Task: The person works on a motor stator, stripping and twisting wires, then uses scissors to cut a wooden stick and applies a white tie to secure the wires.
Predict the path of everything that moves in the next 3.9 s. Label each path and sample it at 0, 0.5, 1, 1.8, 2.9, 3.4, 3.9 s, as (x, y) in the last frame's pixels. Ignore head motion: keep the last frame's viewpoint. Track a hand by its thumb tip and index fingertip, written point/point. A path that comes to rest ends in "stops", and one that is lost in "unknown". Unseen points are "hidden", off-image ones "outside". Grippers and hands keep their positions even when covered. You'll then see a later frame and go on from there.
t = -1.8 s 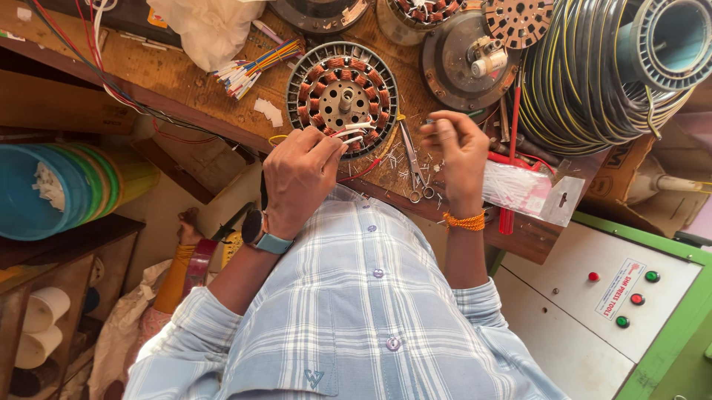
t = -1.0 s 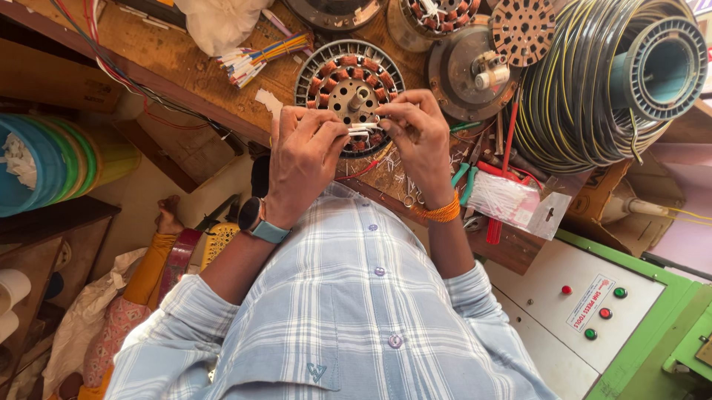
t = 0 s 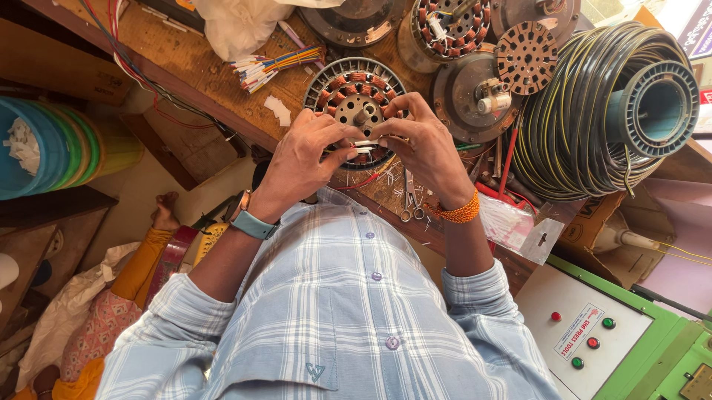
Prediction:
left hand: (351, 153)/(357, 138) (353, 155)/(360, 135) (361, 151)/(358, 150) (369, 152)/(359, 138) (356, 150)/(351, 151) (359, 164)/(355, 158) (351, 158)/(356, 153)

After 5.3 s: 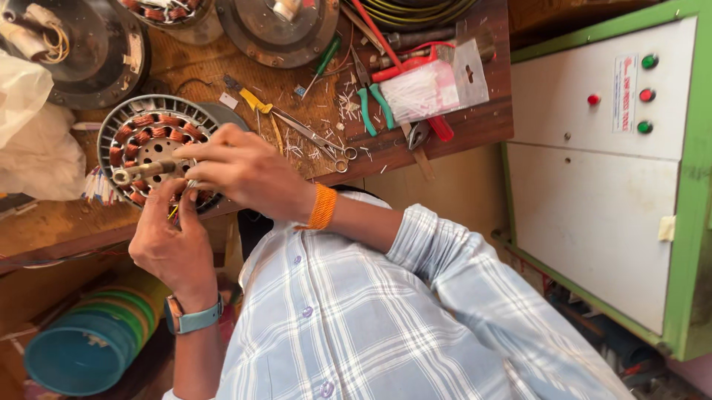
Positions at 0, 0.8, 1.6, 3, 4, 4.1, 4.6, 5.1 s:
tan wooden stick with green ends: (364, 31) (339, 34) (284, 196) (217, 188) (220, 196) (228, 194) (226, 169) (161, 104)
bunch of white-sleeved lead wires: (182, 186) (195, 180) hidden hidden (170, 194) (170, 194) hidden hidden
left hand: (189, 194)/(179, 186) (192, 187)/(182, 177) (243, 215)/(237, 185) (190, 180)/(201, 165) (200, 193)/(206, 175) (208, 197)/(216, 175) (217, 189)/(201, 187) (216, 168)/(235, 146)
right hand: (200, 183)/(199, 174) (357, 20)/(349, 3) (362, 163)/(358, 162) (298, 164)/(299, 141) (303, 166)/(306, 153) (302, 168)/(301, 155) (313, 155)/(326, 118) (323, 162)/(327, 137)

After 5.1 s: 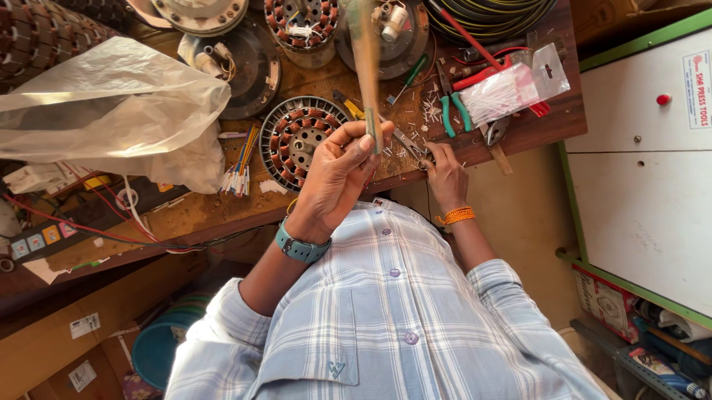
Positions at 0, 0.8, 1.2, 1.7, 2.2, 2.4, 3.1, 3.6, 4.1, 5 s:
steel scissors: (411, 147) (411, 149) (426, 164) (472, 99) (456, 117) (459, 118) (459, 129) (447, 119) (386, 215) (373, 197)
tan wooden stick with green ends: (367, 72) (345, 59) (325, 55) (341, 68) (354, 74) (370, 75) (369, 82) (328, 98) (208, 77) (241, 63)
left hand: (367, 137)/(375, 124) (345, 123)/(348, 120) (348, 118)/(340, 90) (373, 132)/(373, 123) (379, 139)/(375, 136) (386, 138)/(380, 137) (376, 151)/(372, 144) (363, 155)/(354, 163) (264, 120)/(279, 120) (302, 141)/(310, 145)
right hand: (418, 153)/(422, 131) (412, 170)/(424, 136) (414, 165)/(410, 148) (408, 144)/(404, 116) (387, 150)/(401, 135) (389, 151)/(403, 135) (388, 151)/(407, 148) (383, 160)/(395, 137) (415, 279)/(375, 246) (411, 270)/(385, 249)

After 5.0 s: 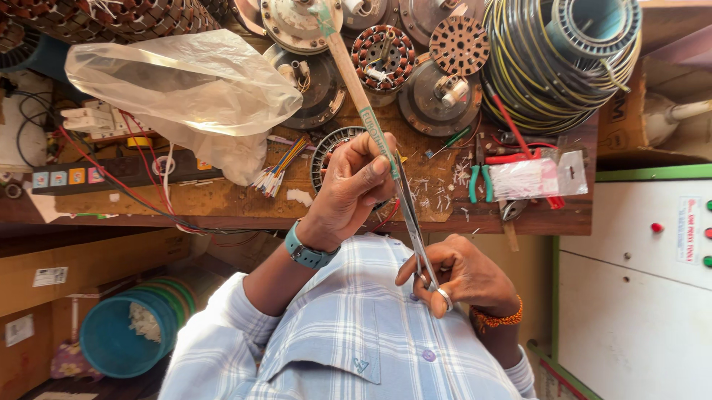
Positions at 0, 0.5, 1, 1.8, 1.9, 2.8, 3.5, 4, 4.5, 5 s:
steel scissors: (414, 231) (417, 226) (407, 233) (400, 236) (401, 232) (419, 210) (476, 190) (433, 205) (430, 223) (403, 217)
tan wooden stick with green ends: (354, 87) (361, 81) (356, 86) (354, 98) (369, 100) (450, 81) (496, 60) (450, 68) (457, 108) (413, 83)
left hand: (381, 164)/(380, 169) (386, 157)/(382, 165) (379, 166)/(374, 172) (366, 190)/(362, 189) (372, 194)/(368, 195) (412, 183)/(407, 180) (359, 176)/(364, 181) (424, 160)/(437, 144) (398, 178)/(395, 167) (378, 177)/(383, 175)
right hand: (438, 306)/(405, 283) (431, 299)/(412, 280) (413, 307)/(405, 290) (407, 308)/(399, 295) (419, 307)/(394, 292) (410, 293)/(387, 264) (469, 276)/(441, 247) (440, 300)/(404, 262) (472, 298)/(427, 275) (422, 300)/(377, 259)

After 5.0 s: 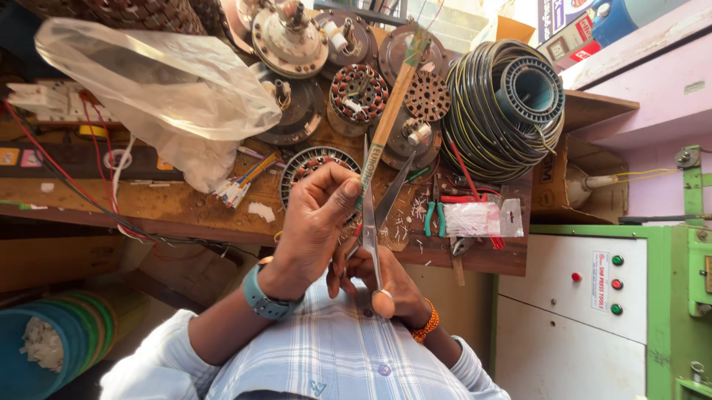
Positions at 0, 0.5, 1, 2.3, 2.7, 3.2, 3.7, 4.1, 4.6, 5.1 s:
steel scissors: (370, 229) (356, 228) (352, 242) (347, 246) (343, 242) (340, 240) (341, 240) (344, 239) stops
tan wooden stick with green ends: (393, 109) (375, 115) (319, 123) (291, 118) (282, 119) (274, 119) (276, 120) (287, 117) (286, 116) (282, 121)
left hand: (353, 187)/(356, 188) (340, 163)/(364, 160) (321, 167)/(333, 169) (300, 163)/(314, 161) (294, 164)/(307, 161) (291, 168)/(301, 163) (293, 170)/(307, 165) (299, 168)/(311, 169) (305, 175)/(311, 175) (298, 181)/(307, 180)
right hand: (384, 306)/(340, 270) (351, 297)/(339, 282) (374, 315)/(340, 283) (368, 313)/(336, 285) (359, 308)/(345, 291) (357, 308)/(352, 293) (356, 307)/(349, 293) stops

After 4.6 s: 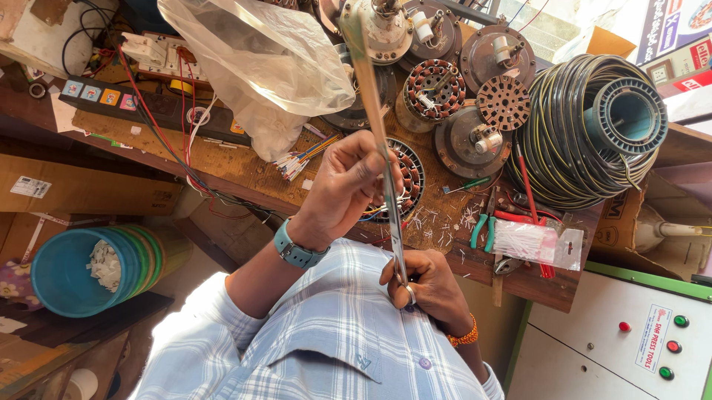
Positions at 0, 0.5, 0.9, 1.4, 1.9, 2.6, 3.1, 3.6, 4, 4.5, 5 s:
steel scissors: (396, 231) (394, 229) (392, 232) (477, 228) (478, 200) (479, 203) (488, 215) (489, 207) (511, 227) (438, 235) (438, 237)
tan wooden stick with green ends: (372, 102) (367, 106) (369, 108) (314, 207) (403, 230) (395, 243) (402, 245) (408, 251) (454, 139) (490, 158) (498, 164)
left hand: (378, 164)/(382, 165) (371, 169)/(377, 169) (369, 165)/(377, 164) (368, 185)/(362, 171) (409, 225)/(423, 208) (422, 218)/(454, 162) (431, 230)/(455, 155) (417, 224)/(441, 208) (400, 115)/(417, 114) (427, 145)/(444, 139) (426, 150)/(448, 149)
right hand: (395, 302)/(387, 283) (394, 299)/(389, 284) (394, 298)/(391, 288) (437, 291)/(410, 243) (419, 227)/(424, 212) (425, 228)/(424, 194) (430, 232)/(434, 203) (430, 229)/(435, 214) (473, 270)/(457, 246) (438, 290)/(415, 270) (428, 290)/(412, 267)

